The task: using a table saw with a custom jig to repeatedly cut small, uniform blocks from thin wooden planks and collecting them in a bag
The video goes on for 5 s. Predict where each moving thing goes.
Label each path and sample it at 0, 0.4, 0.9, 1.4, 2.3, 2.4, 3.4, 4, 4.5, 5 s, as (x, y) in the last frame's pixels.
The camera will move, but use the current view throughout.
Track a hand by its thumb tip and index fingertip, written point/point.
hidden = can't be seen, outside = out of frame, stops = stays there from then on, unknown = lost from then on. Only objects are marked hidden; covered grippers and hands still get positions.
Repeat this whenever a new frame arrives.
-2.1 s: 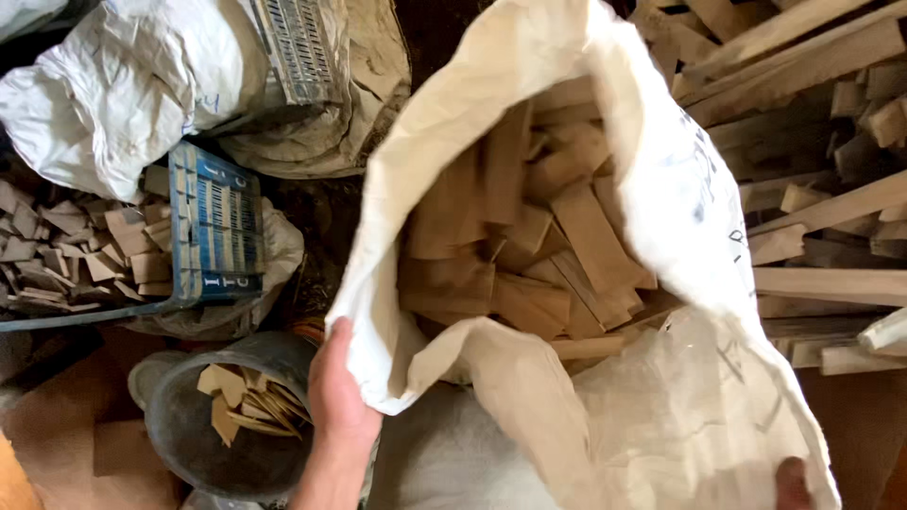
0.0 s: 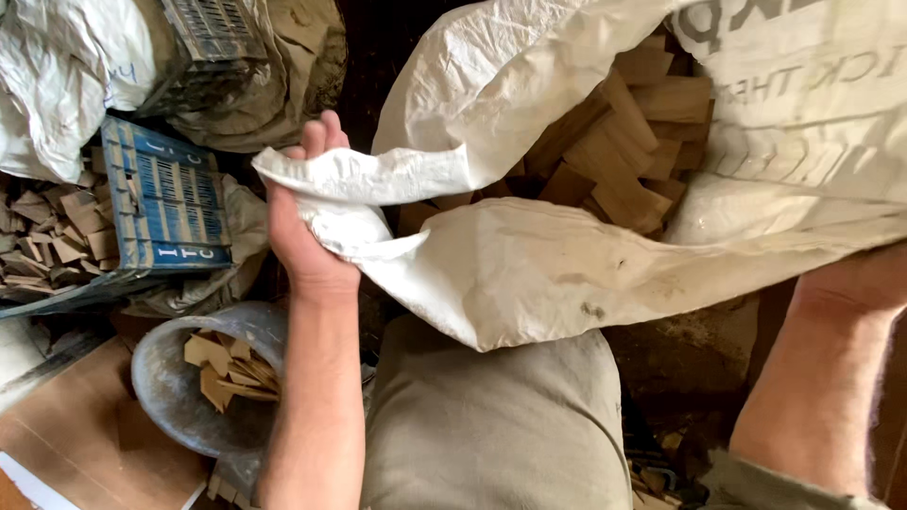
white woven sack of wood blocks: (581, 184) (573, 205) (522, 293) (589, 211) (609, 163) (550, 159) (512, 133) (515, 113) stops
bundle of thin wooden planks: hidden hidden hidden hidden hidden hidden hidden (817, 98) (784, 92) (775, 41)
left hand: (261, 174)/(296, 159) (313, 304)/(323, 325) (325, 399)/(353, 442) (135, 286)/(169, 320) outside outside (850, 291)/(825, 287) (808, 156)/(772, 114) (739, 125)/(712, 91) (742, 120)/(727, 110)

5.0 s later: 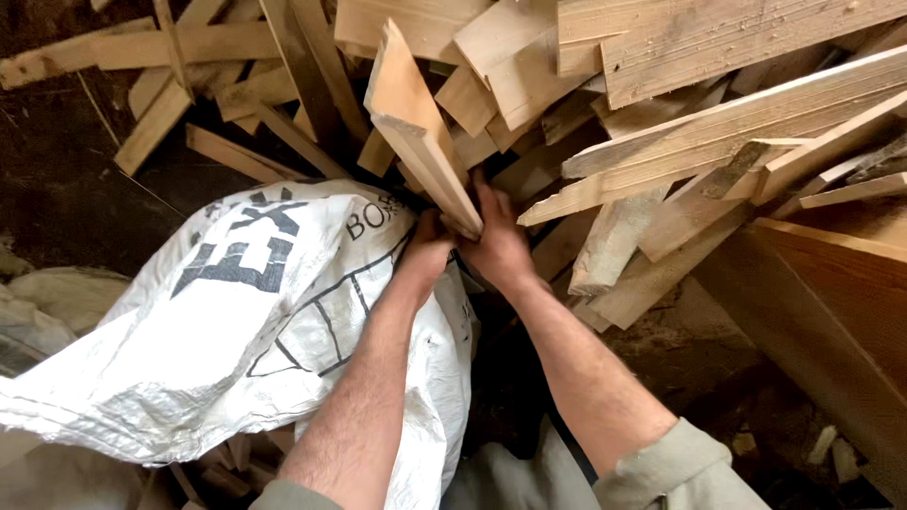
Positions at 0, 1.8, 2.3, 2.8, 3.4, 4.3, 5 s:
bundle of thin wooden planks: (425, 142) hidden hidden outside (732, 267) (700, 265) hidden
left hand: (458, 222)/(451, 208) outside/(843, 78) outside (789, 187)/outside (516, 393)/(506, 222) (792, 230)/(639, 221) unknown

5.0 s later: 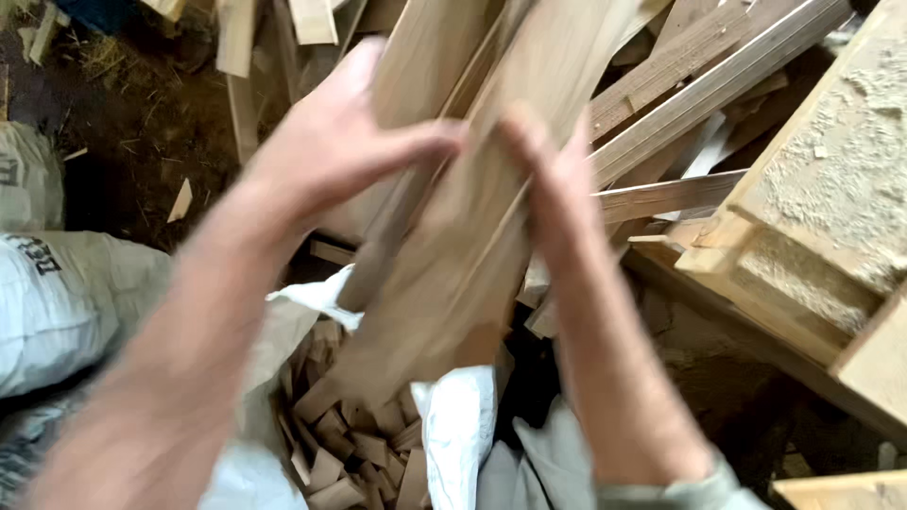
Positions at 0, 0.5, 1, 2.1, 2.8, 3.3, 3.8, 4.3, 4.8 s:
bundle of thin wooden planks: (461, 184) outside hidden hidden outside outside stops
left hand: (477, 140)/(382, 32) outside/(656, 322) unknown
right hand: (508, 127)/(547, 85) outside unknown

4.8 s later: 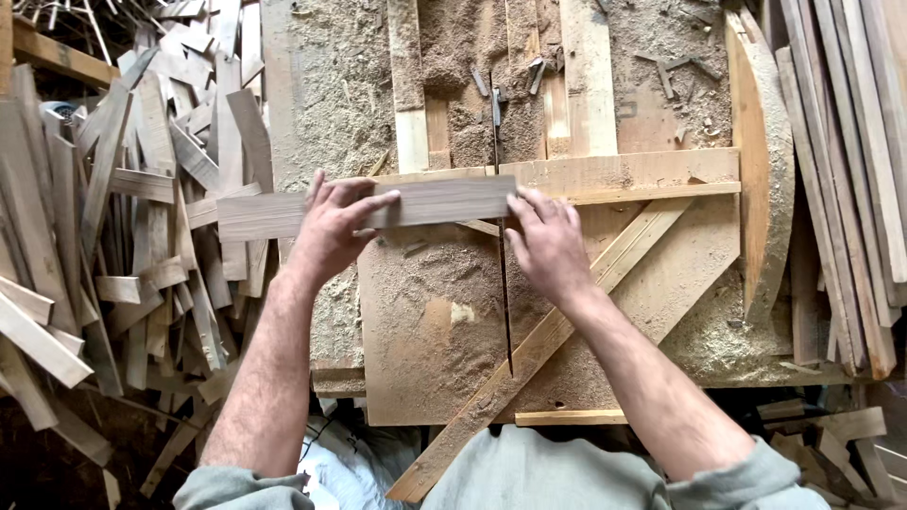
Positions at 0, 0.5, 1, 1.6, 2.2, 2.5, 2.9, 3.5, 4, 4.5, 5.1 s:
wooden crosscut sled jig: (539, 283) (541, 302) (545, 299) (540, 302) (541, 297) (541, 297) (545, 265) (538, 294) (539, 318) (539, 318) (539, 236)
thin grey-brown plank: (368, 207) (369, 218) (373, 212) (374, 215) (373, 215) (373, 214) (373, 184) (371, 207) (457, 225) (485, 223) (489, 136)
left hand: (375, 238)/(394, 198) (377, 246)/(392, 208) (398, 244)/(406, 197) (440, 249)/(453, 204) (444, 249)/(460, 203) (446, 251)/(463, 202) (440, 225)/(462, 173) (440, 243)/(458, 199) (539, 248)/(548, 220) (535, 254)/(547, 216) (420, 183)/(433, 144)
right hand: (508, 231)/(508, 197) (515, 245)/(510, 206) (501, 241)/(496, 211) (515, 245)/(513, 216) (500, 244)/(494, 218) (528, 236)/(528, 213) (568, 204)/(573, 191) (562, 221)/(568, 212) (638, 300)/(632, 290) (562, 251)/(556, 191) (555, 155)/(551, 112)

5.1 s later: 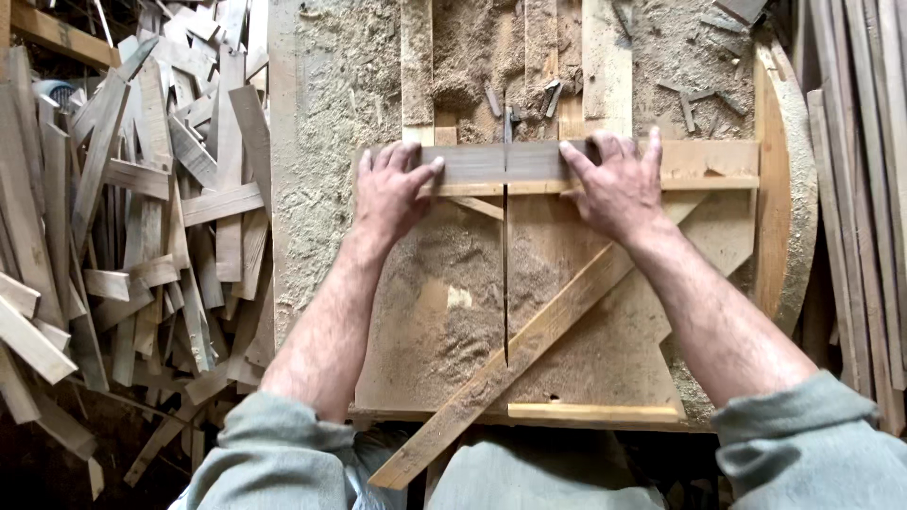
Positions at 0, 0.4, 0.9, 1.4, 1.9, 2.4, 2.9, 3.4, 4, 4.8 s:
wooden crosscut sled jig: (546, 276) (543, 333) (538, 373) (538, 373) (540, 289) (540, 350) (539, 387) stops
thin grey-brown plank: (499, 163) (494, 214) hidden hidden hidden hidden hidden hidden hidden hidden
small rectangular wood block: hidden hidden (528, 257) (546, 264) (550, 177) (563, 223) (526, 446) stops
thin light tan plank: outside outside outside outside outside outside outside outside outside (493, 470)
left hand: (425, 205)/(440, 167) (425, 251)/(436, 220) (523, 288)/(531, 263) (536, 295)/(542, 268) (431, 215)/(425, 209) (433, 249)/(423, 254) (520, 290)/(461, 263) (586, 349)/(577, 335) (608, 414)/(603, 394) (422, 326)/(419, 314)
right hand: (567, 186)/(565, 142) (562, 220)/(573, 187) (534, 392)/(537, 377) (559, 291)/(550, 238) (560, 203)/(549, 164) (561, 237)/(563, 193) (552, 410)/(555, 407) outside outside (602, 387)/(586, 360)

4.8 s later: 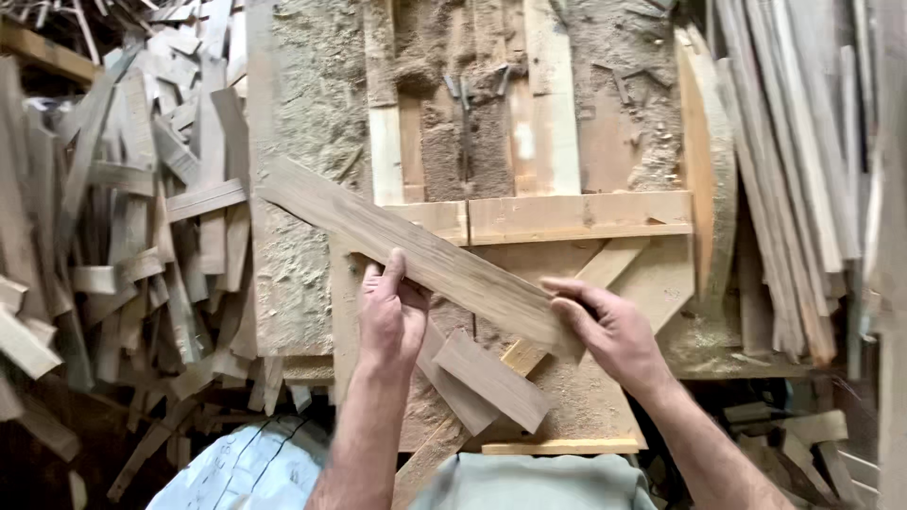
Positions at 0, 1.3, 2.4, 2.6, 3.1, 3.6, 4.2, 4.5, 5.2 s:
wooden crosscut sled jig: (503, 319) (503, 319) (509, 313) (514, 306) (515, 234) (515, 276) (515, 301) stops
thin light tan plank: (422, 258) (340, 217) (349, 224) (351, 221) (350, 150) (350, 188) (348, 222) (387, 219) (458, 214)
left hand: (394, 261)/(392, 252) (333, 232)/(323, 232) (435, 265)/(446, 225) (437, 261)/(449, 218) (431, 196)/(445, 151) (430, 232)/(445, 182) (425, 236)/(430, 202) (462, 218)/(468, 198) (543, 204)/(545, 198)
right hand: (556, 302)/(542, 282) (482, 244)/(475, 222) (508, 251)/(502, 221) (548, 250)/(547, 234) (546, 180)/(549, 166) (539, 212)/(544, 201) (621, 295)/(615, 284) (609, 293)/(601, 284) (614, 260)/(611, 244)

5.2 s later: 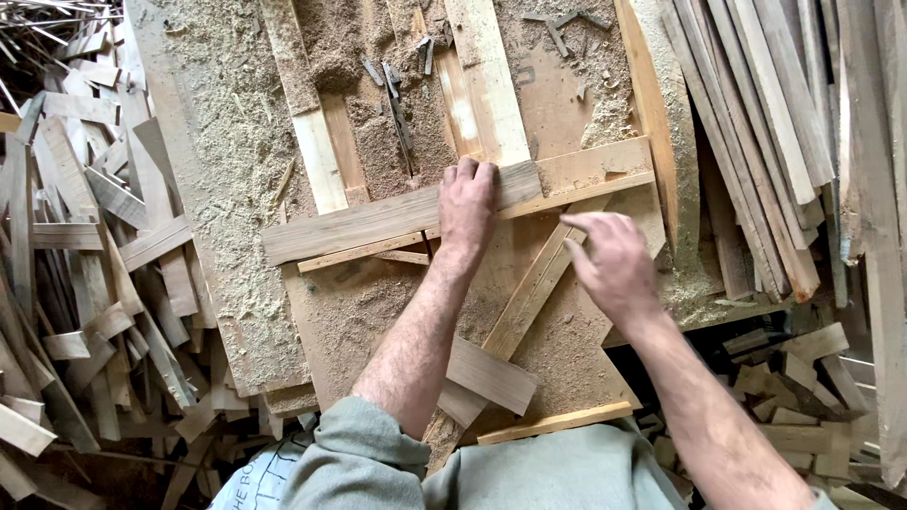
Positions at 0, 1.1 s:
wooden crosscut sled jig: (475, 290) (466, 273)
thin light tan plank: (404, 214) (398, 184)
left hand: (492, 185)/(492, 178) (369, 235)/(361, 186)
right hand: (567, 236)/(562, 220) (495, 193)/(472, 148)

